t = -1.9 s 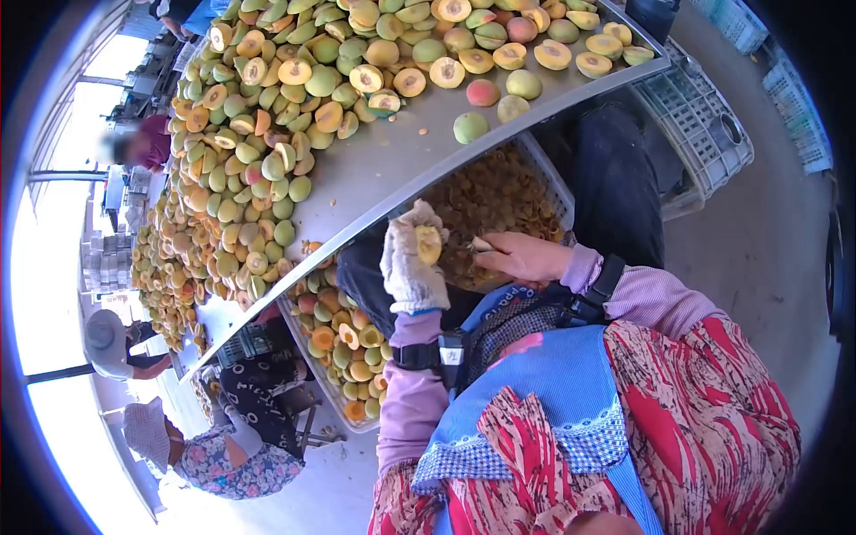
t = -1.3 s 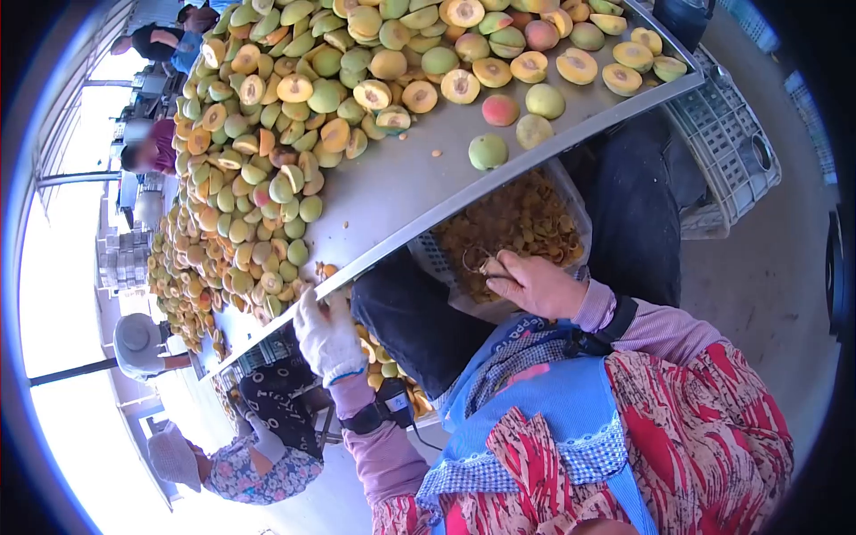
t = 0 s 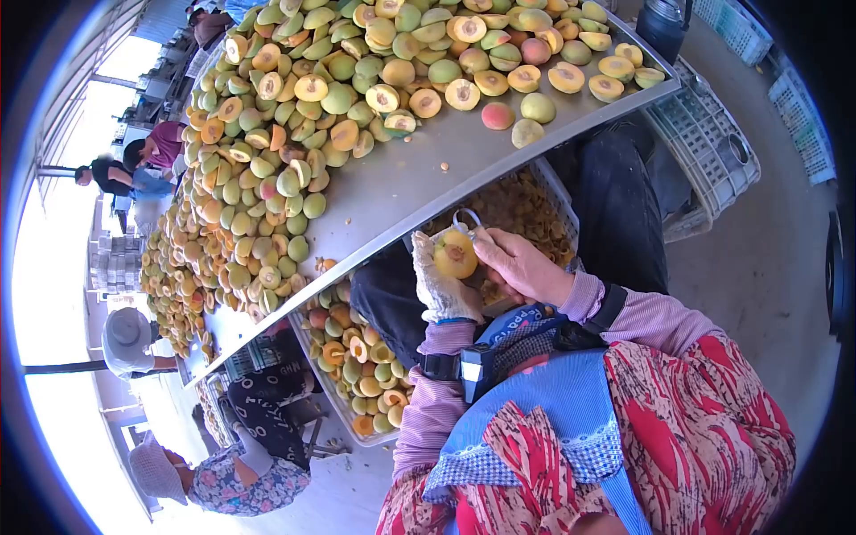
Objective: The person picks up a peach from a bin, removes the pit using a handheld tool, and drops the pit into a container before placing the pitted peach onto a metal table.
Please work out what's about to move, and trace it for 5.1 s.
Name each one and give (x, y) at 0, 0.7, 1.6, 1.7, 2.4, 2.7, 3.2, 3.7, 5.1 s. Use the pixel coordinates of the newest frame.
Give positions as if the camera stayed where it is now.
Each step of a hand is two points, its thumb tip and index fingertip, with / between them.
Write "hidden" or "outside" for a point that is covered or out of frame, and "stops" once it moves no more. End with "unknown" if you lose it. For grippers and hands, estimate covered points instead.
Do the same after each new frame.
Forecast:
metal loop pitting tool: (472, 230) (475, 265) (469, 259) (470, 266) (467, 290) (472, 294) (489, 273) (502, 256) (506, 264)
green-skinned peach half: (455, 254) (455, 251) (452, 252) (454, 258) (450, 272) (453, 283) (394, 339) (350, 380) hidden
left hand: (412, 239)/(447, 229) (421, 241)/(435, 227) (415, 232)/(439, 222) (424, 233)/(446, 228) (438, 262)/(445, 248) (433, 257)/(456, 250) (501, 289)/(497, 292) (320, 369)/(332, 363) (375, 351)/(361, 343)
right hand: (477, 249)/(474, 263) (478, 276)/(484, 273) (470, 267)/(478, 291) (467, 271)/(476, 292) (471, 296)/(504, 313) (471, 301)/(504, 315) (490, 313)/(519, 326) (501, 254)/(517, 274) (503, 266)/(515, 278)

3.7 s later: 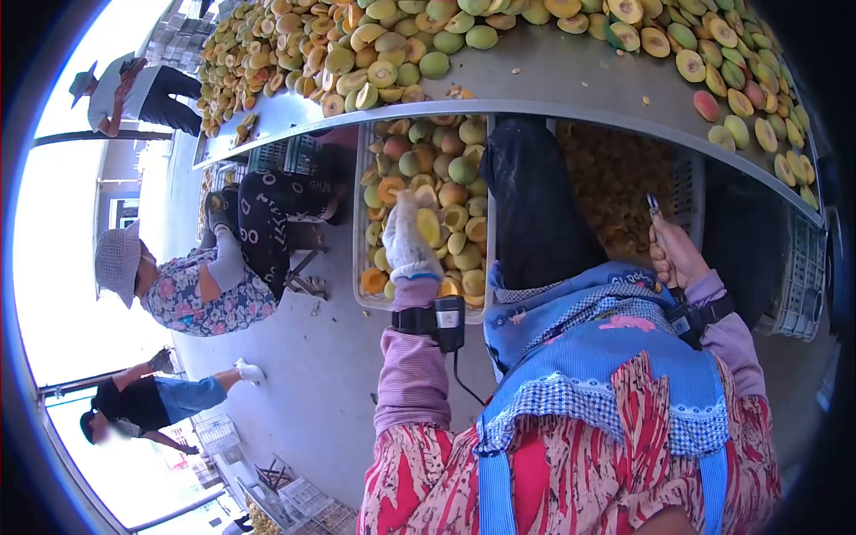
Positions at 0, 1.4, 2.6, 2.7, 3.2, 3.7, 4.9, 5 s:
metal loop pitting tool: (655, 213) (645, 221) (648, 215) (645, 212) (666, 203) (688, 195) (660, 193) (662, 192)
yellow-green peach half: (625, 36) (625, 36) (625, 36) (625, 36) (625, 36) (639, 57) (628, 169) (626, 171)
left hand: (409, 193)/(424, 194) (457, 213)/(449, 196) (478, 252)/(479, 242) (487, 243)/(483, 237) (615, 41)/(607, 32) (665, 60)/(646, 45) (628, 129)/(648, 139) (629, 127)/(643, 139)
right hand: (656, 211)/(654, 238) (642, 222)/(643, 239) (648, 219)/(646, 240) (646, 219)/(646, 238) (663, 213)/(657, 224) (683, 206)/(678, 214) (663, 203)/(644, 218) (666, 199)/(646, 217)

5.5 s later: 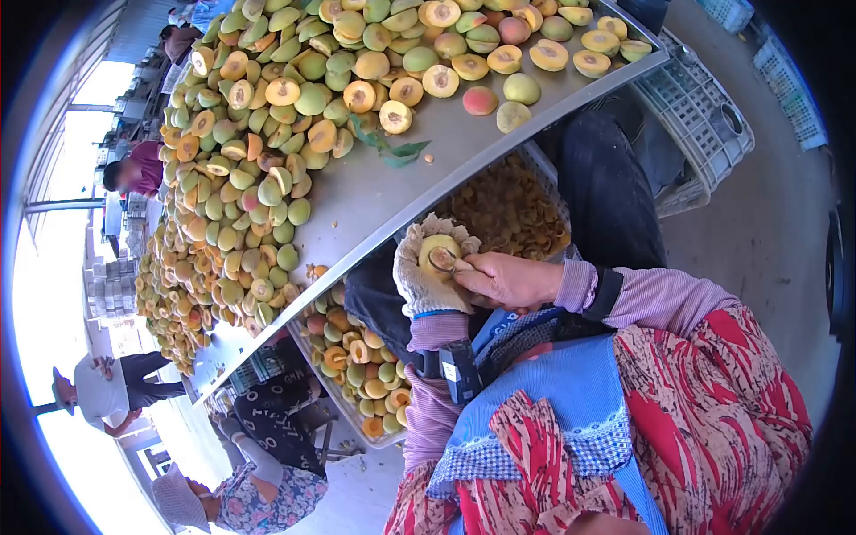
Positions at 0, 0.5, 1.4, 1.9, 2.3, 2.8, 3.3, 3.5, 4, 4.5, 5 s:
metal loop pitting tool: (456, 263) (461, 285) (476, 288) (495, 251) (493, 226) (493, 231) (505, 220) (470, 235) (470, 257) (462, 259) (456, 285)
yellow-green peach half: (439, 254) (450, 266) (459, 263) (335, 332) hidden hidden hidden hidden hidden hidden hidden
yellow peach half: (395, 116) (395, 116) (395, 116) (395, 116) (395, 116) (471, 169) (414, 245) (452, 252) (449, 252) (442, 253) (443, 269)
left hand: (411, 230)/(432, 221) (422, 246)/(435, 242) (414, 232)/(442, 226) (293, 317)/(308, 307) (370, 134)/(349, 121) (474, 172)/(461, 133) (434, 232)/(419, 231) (416, 242)/(430, 238) (421, 248)/(431, 231) (399, 251)/(420, 225) (426, 257)/(431, 246)
right hand: (455, 273)/(468, 292) (464, 295)/(487, 317) (480, 284)/(505, 308) (497, 265)/(508, 258) (496, 237)/(503, 231) (494, 233)/(504, 246) (505, 231)/(502, 231) (470, 266)/(474, 242) (472, 274)/(474, 260) (459, 276)/(465, 268) (456, 296)/(475, 313)

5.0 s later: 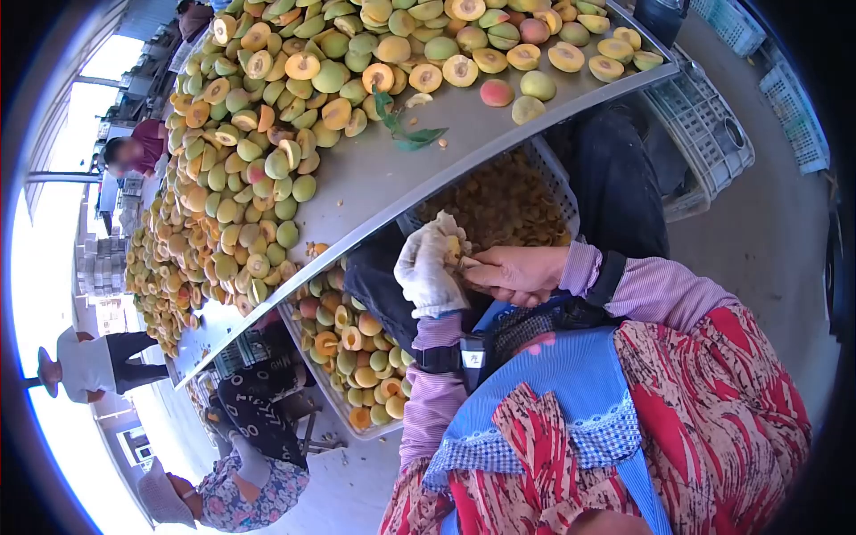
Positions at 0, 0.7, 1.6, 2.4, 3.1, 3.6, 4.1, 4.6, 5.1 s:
metal loop pitting tool: (467, 263) (510, 245) (500, 242) (492, 186) (506, 224) (475, 232) (467, 235) (493, 263) (505, 230)
yellow peach half: (453, 247) (439, 233) hidden hidden hidden hidden hidden hidden hidden
orange-fleshed peach half: hidden hidden hidden (393, 126) (447, 217) (455, 225) (450, 226) (474, 240) hidden
left hand: (438, 233)/(443, 224) (401, 211)/(422, 201) (338, 151)/(314, 148) (410, 126)/(382, 108) (400, 207)/(433, 188) (405, 216)/(439, 199) (412, 207)/(432, 202) (442, 207)/(472, 205) (324, 250)/(307, 251)
right hand: (466, 274)/(484, 294) (515, 251)/(529, 269) (495, 253)/(499, 257) (486, 203)/(493, 211) (506, 241)/(511, 250) (473, 244)/(477, 244) (463, 245)/(479, 272) (494, 260)/(515, 287) (508, 231)/(511, 253)

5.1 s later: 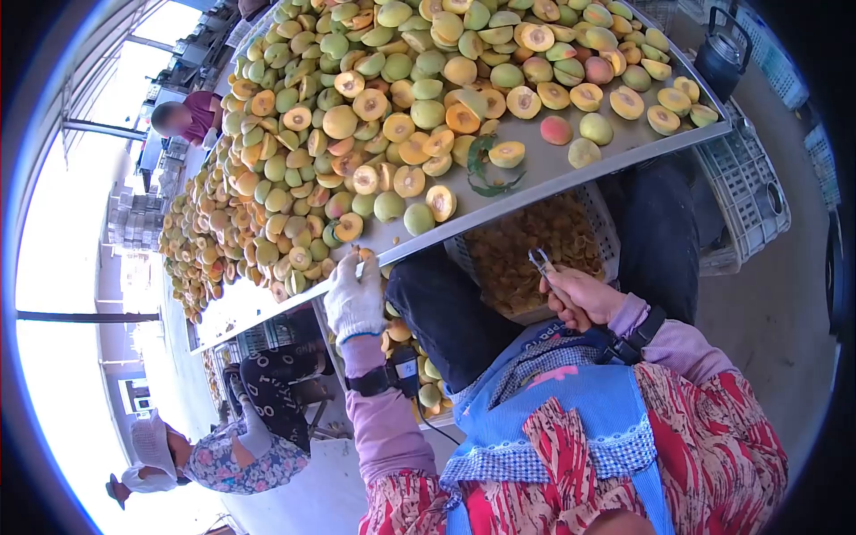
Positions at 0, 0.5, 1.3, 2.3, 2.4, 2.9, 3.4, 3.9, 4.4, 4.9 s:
metal loop pitting tool: (546, 269) (537, 253) (515, 266) (500, 251) (500, 254) (500, 263) (501, 258) (517, 256) (519, 284) (511, 281)
pale green peach half: hidden (404, 214) (492, 257) (482, 243) (481, 247) (484, 255) (484, 249) (496, 248) (496, 267) (485, 272)
left hand: (373, 261)/(355, 258) (395, 190)/(400, 186) (468, 249)/(481, 232) (460, 236)/(466, 216) (455, 233)/(468, 216) (457, 244)/(469, 225) (465, 233)/(479, 223) (502, 257)/(485, 226) (506, 268)/(495, 240) (447, 257)/(480, 244)
right hand: (549, 271)/(548, 292) (540, 260)/(543, 276) (520, 281)/(520, 280) (501, 264)/(501, 284) (500, 266)/(502, 266) (500, 277)/(500, 272) (501, 272)/(498, 283) (519, 269)/(527, 293) (519, 288)/(520, 315) (516, 294)/(518, 292)

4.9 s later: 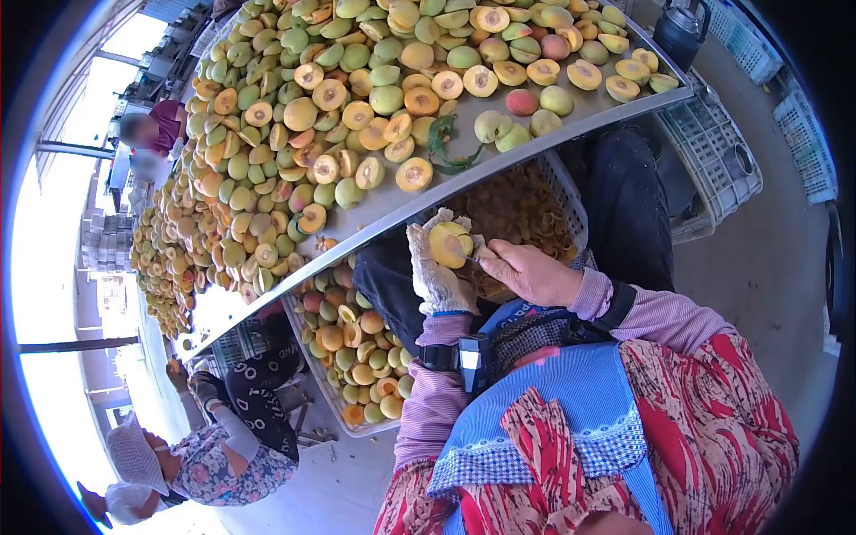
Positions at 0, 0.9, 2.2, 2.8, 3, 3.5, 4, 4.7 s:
metal loop pitting tool: (477, 250) (468, 258) (482, 263) (478, 271) (482, 278) (494, 269) (522, 240) (517, 242)
pale green peach half: (449, 243) (448, 254) (468, 251) (469, 255) (475, 256) (482, 258) (385, 268) (372, 361)
left hand: (409, 231)/(443, 217) (392, 244)/(430, 225) (448, 211)/(461, 215) (458, 219)/(467, 224) (470, 229)/(478, 231) (472, 225)/(484, 232) (347, 252)/(367, 247) (344, 353)/(354, 341)
right hand: (483, 262)/(486, 262) (469, 275)/(469, 277) (477, 276)/(481, 281) (474, 283)/(496, 304) (476, 294)/(506, 305) (492, 284)/(497, 274) (520, 252)/(521, 243) (518, 252)/(527, 259)

